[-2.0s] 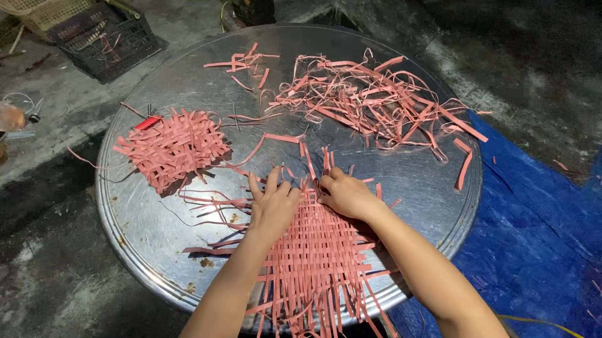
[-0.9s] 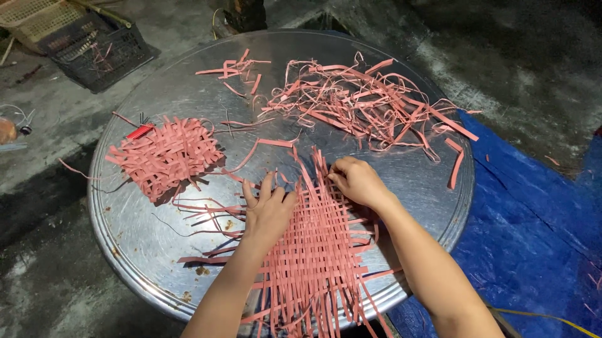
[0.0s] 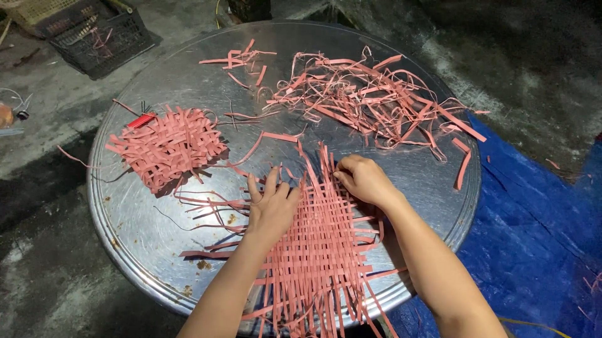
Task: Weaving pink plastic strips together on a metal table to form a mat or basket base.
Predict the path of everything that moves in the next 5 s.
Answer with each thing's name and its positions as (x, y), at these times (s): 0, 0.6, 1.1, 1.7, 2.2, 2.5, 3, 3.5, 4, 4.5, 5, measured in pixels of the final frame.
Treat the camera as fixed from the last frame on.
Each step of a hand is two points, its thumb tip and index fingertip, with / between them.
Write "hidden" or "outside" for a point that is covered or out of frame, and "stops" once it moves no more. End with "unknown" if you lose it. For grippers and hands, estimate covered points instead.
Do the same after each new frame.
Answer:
left hand: (299, 197)/(295, 193) (298, 199)/(294, 193) (301, 198)/(294, 192) (298, 197)/(294, 193) (297, 196)/(293, 193) (300, 196)/(292, 195) (298, 196)/(292, 196) (304, 199)/(297, 190) (308, 201)/(295, 192) (307, 201)/(292, 196) (271, 195)/(271, 189)
right hand: (338, 172)/(339, 173) (338, 172)/(339, 173) (339, 172)/(339, 172) (339, 173)/(339, 174) (338, 174)/(340, 174) (336, 183)/(336, 178) (333, 192)/(334, 183) (319, 197)/(320, 184) (320, 200)/(323, 187) stops

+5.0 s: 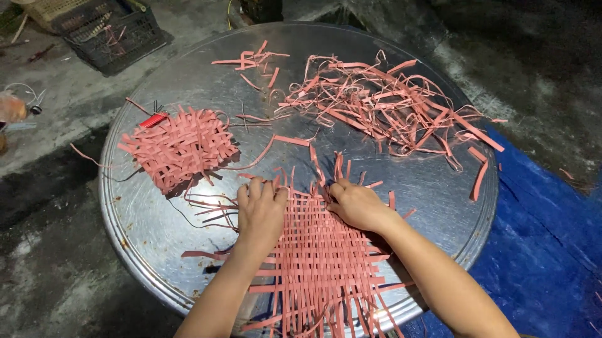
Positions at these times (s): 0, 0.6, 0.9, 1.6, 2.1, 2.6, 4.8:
large partly woven pink strip mat: (318, 250) (318, 249) (318, 249) (318, 249) (320, 250) (320, 251) (318, 229)
left hand: (282, 201)/(282, 195) (295, 206)/(283, 192) (296, 206)/(293, 191) (288, 208)/(293, 199) stops
right hand: (330, 209)/(335, 197) (332, 209)/(335, 197) (332, 209)/(335, 197) (332, 209)/(336, 197) (331, 209)/(335, 197) (333, 209)/(335, 197) (374, 154)/(368, 154)

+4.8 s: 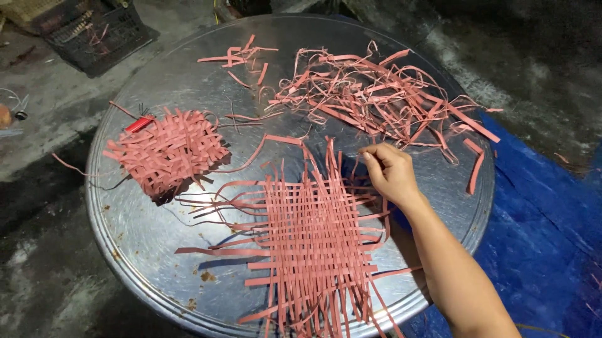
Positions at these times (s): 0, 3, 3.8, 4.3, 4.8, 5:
right hand: (367, 152)/(361, 152) (366, 149)/(362, 153) (361, 164)/(364, 163) (348, 179)/(354, 174) (344, 183)/(354, 177) (357, 176)/(362, 160)

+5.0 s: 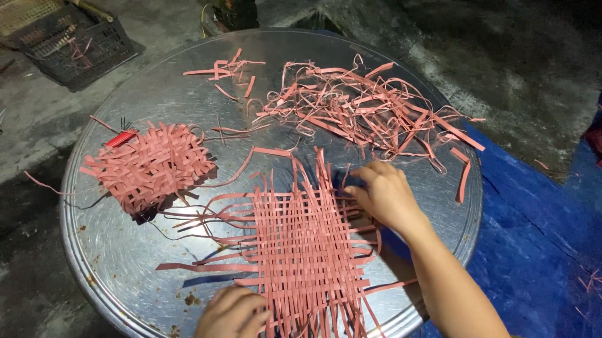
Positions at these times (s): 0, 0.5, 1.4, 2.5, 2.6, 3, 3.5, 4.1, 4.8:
left hand: (267, 310)/(267, 304) (277, 329)/(282, 312) (272, 331)/(281, 302) (260, 314)/(265, 306) (260, 313)/(265, 306) (285, 316)/(283, 302) (272, 320)/(285, 303) (268, 311)/(283, 301) (267, 309)/(276, 306)
right hand: (349, 191)/(352, 174) (323, 308)/(319, 298) (321, 303)/(323, 293) (327, 302)/(328, 298) (328, 301)/(327, 297) (327, 297)/(330, 297) (321, 290)/(322, 291) (295, 298)/(315, 297) (304, 293)/(313, 300)

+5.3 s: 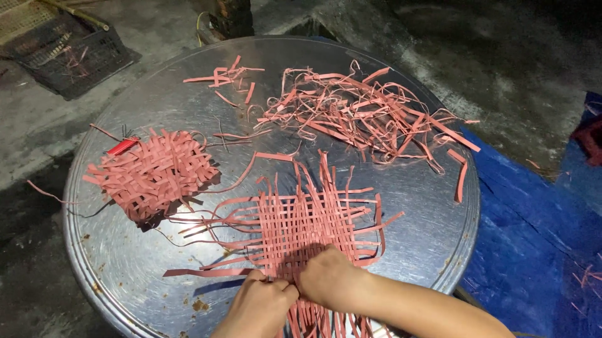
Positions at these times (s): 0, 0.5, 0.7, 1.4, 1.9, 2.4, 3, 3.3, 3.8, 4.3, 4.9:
left hand: (273, 313)/(286, 302) (316, 305)/(314, 300) (318, 296)/(320, 294) (319, 300)/(321, 293) (293, 310)/(293, 300) (277, 318)/(290, 303) (272, 310)/(286, 304) (272, 308)/(286, 304) (325, 315)/(312, 291) (307, 261)/(299, 253) (312, 262)/(297, 230)
right hand: (312, 286)/(321, 292) (339, 298)/(338, 288) (335, 292)/(331, 280) (348, 292)/(344, 287) (357, 288)/(343, 270) (354, 293)/(340, 280) (350, 287)/(340, 277) (351, 288)/(339, 277) (343, 298)/(338, 283) (336, 254)/(341, 247) (329, 261)/(330, 233)

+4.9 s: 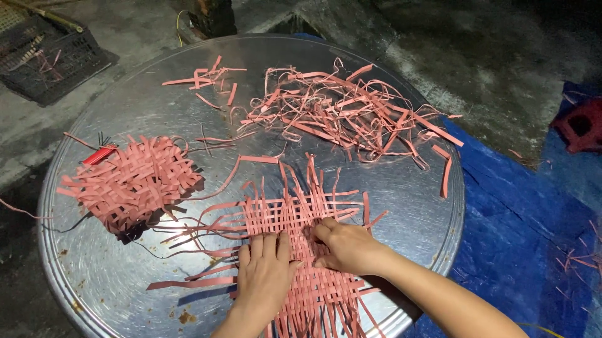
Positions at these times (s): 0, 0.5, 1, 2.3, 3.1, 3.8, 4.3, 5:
left hand: (300, 266)/(284, 234) (302, 250)/(292, 239) (301, 249)/(291, 237) (300, 242)/(291, 230) (302, 244)/(289, 223) (298, 241)/(277, 227) (301, 241)/(274, 231) (302, 245)/(293, 221)
right hand: (317, 264)/(317, 236) (310, 267)/(311, 229) (307, 267)/(309, 230) (308, 270)/(304, 225) (311, 269)/(305, 219) (309, 270)/(298, 219) (308, 269)/(298, 222) (310, 270)/(313, 216)

